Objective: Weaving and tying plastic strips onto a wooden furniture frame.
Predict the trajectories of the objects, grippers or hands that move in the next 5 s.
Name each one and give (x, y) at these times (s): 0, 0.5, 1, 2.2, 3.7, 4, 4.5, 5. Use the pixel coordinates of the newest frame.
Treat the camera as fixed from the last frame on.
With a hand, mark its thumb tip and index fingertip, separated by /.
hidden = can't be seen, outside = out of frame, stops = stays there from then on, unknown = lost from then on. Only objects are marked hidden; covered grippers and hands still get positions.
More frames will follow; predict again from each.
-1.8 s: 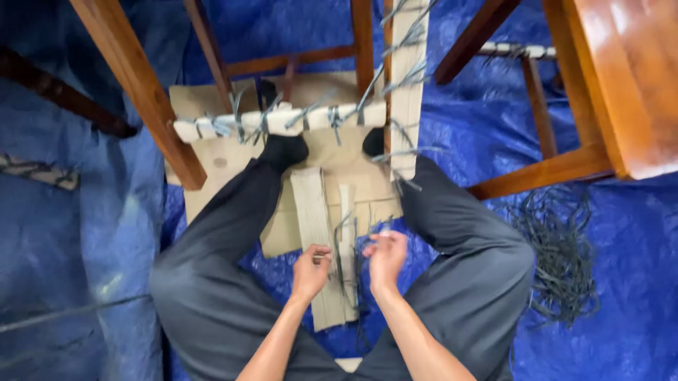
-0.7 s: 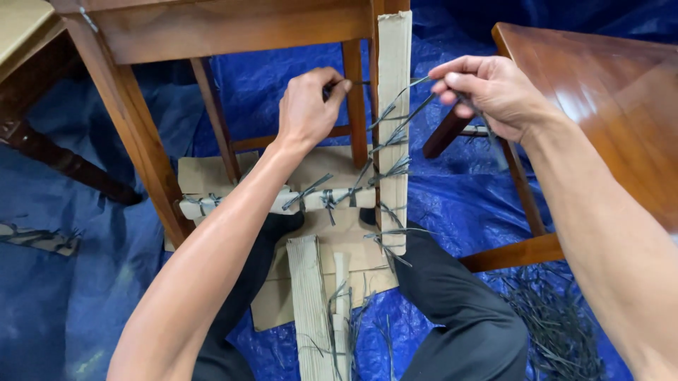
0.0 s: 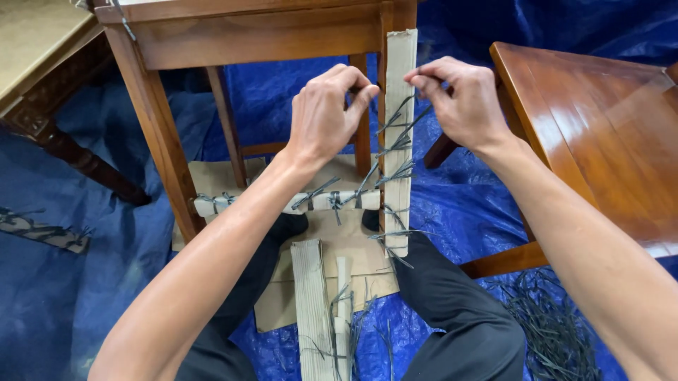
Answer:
gray plastic tie strip: (407, 81) (395, 98) (392, 85) (391, 88) (387, 84) (391, 91) (392, 90) (392, 83)
left hand: (376, 90)/(363, 91) (419, 101)/(399, 95) (385, 98)/(388, 84) (356, 86)/(363, 93) (381, 96)/(382, 85) (387, 90)/(382, 86) (381, 71)/(387, 79) (360, 70)/(364, 78)
right hand: (417, 77)/(410, 74) (400, 100)/(400, 95) (394, 91)/(386, 91) (420, 86)/(424, 89) (387, 92)/(390, 83) (398, 85)/(399, 81) (392, 77)/(396, 80) (410, 103)/(413, 91)

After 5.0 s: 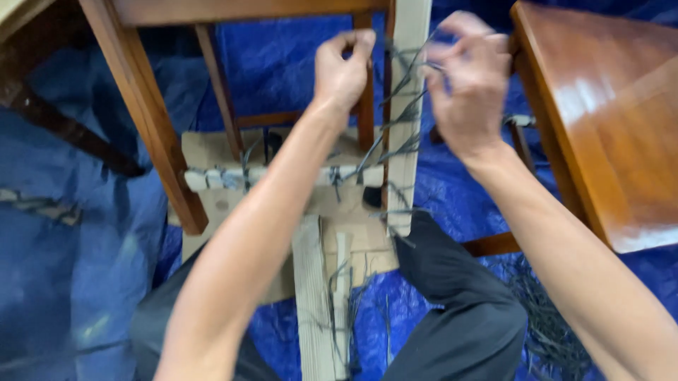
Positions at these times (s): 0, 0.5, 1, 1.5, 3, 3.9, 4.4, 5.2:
gray plastic tie strip: hidden hidden hidden hidden (336, 281) (354, 268) (403, 250) (426, 104)
small bunch of plastic strips: (342, 302) (342, 302) (342, 302) (345, 299) (325, 299) (325, 296) (332, 287) (332, 287)
left hand: (372, 34)/(375, 44) (318, 274)/(316, 270) (309, 289)/(311, 287) (310, 290)/(311, 289) (314, 282)/(322, 284) (331, 299)/(331, 292) (318, 293)/(309, 286) (380, 44)/(382, 19)
right hand: (427, 73)/(431, 58) (368, 286)/(365, 286) (356, 295)/(363, 298) (350, 291)/(353, 290) (337, 292)/(338, 296) (360, 277)/(355, 279) (406, 262)/(399, 263) (422, 34)/(415, 22)

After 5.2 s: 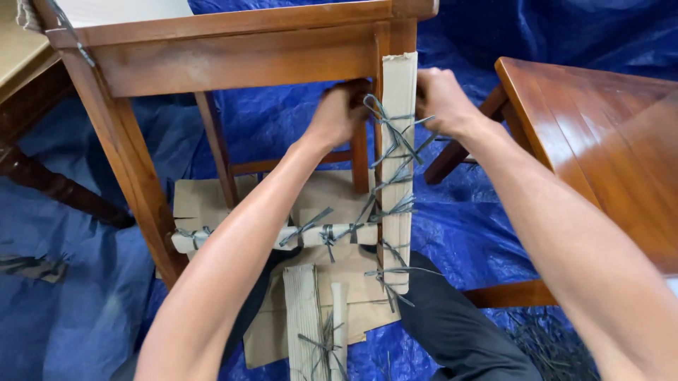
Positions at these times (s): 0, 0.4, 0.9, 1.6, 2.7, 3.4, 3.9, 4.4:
gray plastic tie strip: (416, 174) (428, 72) (420, 82) (413, 86) (398, 89) stops
left hand: (366, 106)/(367, 83) (350, 93)/(346, 114) (368, 76)/(359, 81) (419, 56)/(407, 61) (381, 82)/(386, 77) (370, 90)/(364, 92) (386, 90)/(376, 76) (373, 84)/(375, 52)
right hand: (408, 98)/(401, 86) (446, 65)/(456, 71) (413, 81)/(423, 79) (391, 83)/(388, 83) (403, 85)/(405, 82) (424, 90)/(429, 94) (413, 97)/(418, 98) (411, 97)/(416, 98)

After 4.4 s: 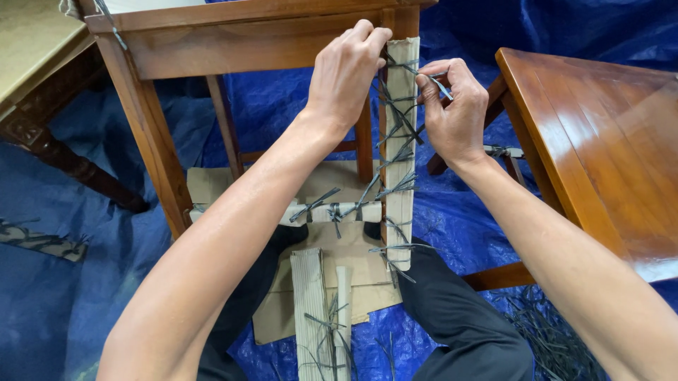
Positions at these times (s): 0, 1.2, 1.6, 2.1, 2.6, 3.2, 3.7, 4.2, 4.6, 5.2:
gray plastic tie strip: (408, 68) (408, 41) (394, 44) (401, 50) (397, 55) (409, 60) (401, 65) (402, 63) hidden hidden
left hand: (382, 64)/(385, 32) (389, 70)/(386, 58) (388, 53)/(377, 53) (385, 64)/(390, 54) (392, 64)/(383, 61) (396, 55)/(397, 46) (382, 51)/(383, 41) (278, 302)/(296, 291) (282, 332)/(289, 332) (291, 329)/(292, 327)
right hand: (417, 73)/(422, 74) (400, 39)/(406, 43) (395, 51)/(396, 53) (395, 59)/(395, 60) (402, 61)/(404, 51) (411, 58)/(417, 53) (413, 67)/(421, 64) (417, 292)/(419, 286) (364, 328)/(353, 328) (365, 335)/(365, 332)

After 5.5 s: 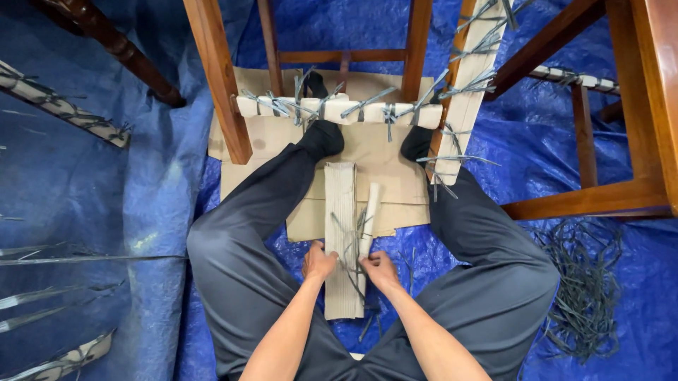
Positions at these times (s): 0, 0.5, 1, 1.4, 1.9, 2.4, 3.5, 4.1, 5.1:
small bunch of plastic strips: (353, 252) (353, 252) (359, 245) (353, 244) (357, 242) (357, 236) (359, 244) (360, 240) (382, 235)
left hand: (334, 251)/(322, 243) (325, 246)/(321, 238) (328, 244)/(321, 237) (330, 245)/(321, 231) (348, 254)/(340, 242) (357, 252)/(348, 244) (335, 212)/(326, 193) (350, 263)/(338, 256) (339, 253)/(340, 253)
right hand: (364, 256)/(373, 257) (369, 247)/(373, 245) (361, 261)/(375, 256) (355, 260)/(369, 251) (358, 265)/(361, 261) (358, 262)/(362, 256) (360, 263)/(363, 263) (373, 258)/(379, 260) (391, 237)/(393, 236)

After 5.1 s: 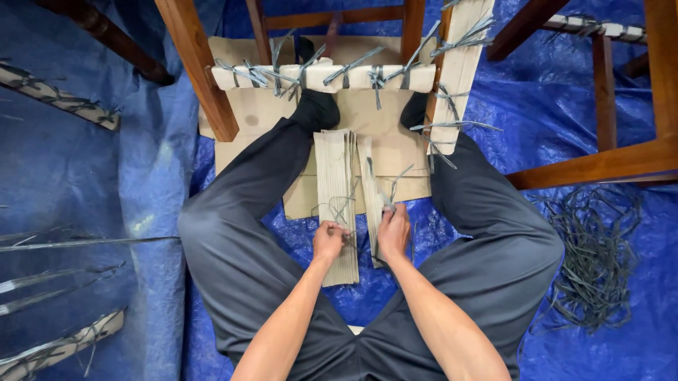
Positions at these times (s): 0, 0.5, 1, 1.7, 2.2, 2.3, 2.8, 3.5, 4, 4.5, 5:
small bunch of plastic strips: (381, 206) (346, 209) (325, 211) (387, 198) (412, 185) (422, 184) (400, 203) (398, 206) (369, 187) stops
bundle of cardboard strips: (337, 206) (337, 206) (337, 206) (337, 206) (337, 206) (336, 205) (340, 209) (339, 213) (295, 209) stops
left hand: (339, 226)/(340, 227) (343, 222)/(349, 220) (313, 193)/(328, 198) (336, 201)/(331, 184) (339, 216)/(335, 218) (328, 214)/(321, 213) (336, 226)/(328, 216) (339, 230)/(330, 216) (294, 228)/(273, 219) (268, 221)/(252, 219) (261, 223)/(244, 217)
right hand: (390, 208)/(393, 207) (349, 222)/(355, 220) (340, 230)/(343, 236) (384, 212)/(379, 219) (409, 197)/(405, 199) (418, 198)/(416, 200) (396, 212)/(392, 216) (393, 222)/(397, 224) (371, 199)/(391, 183) (551, 209)/(580, 212) (542, 202)/(568, 214)

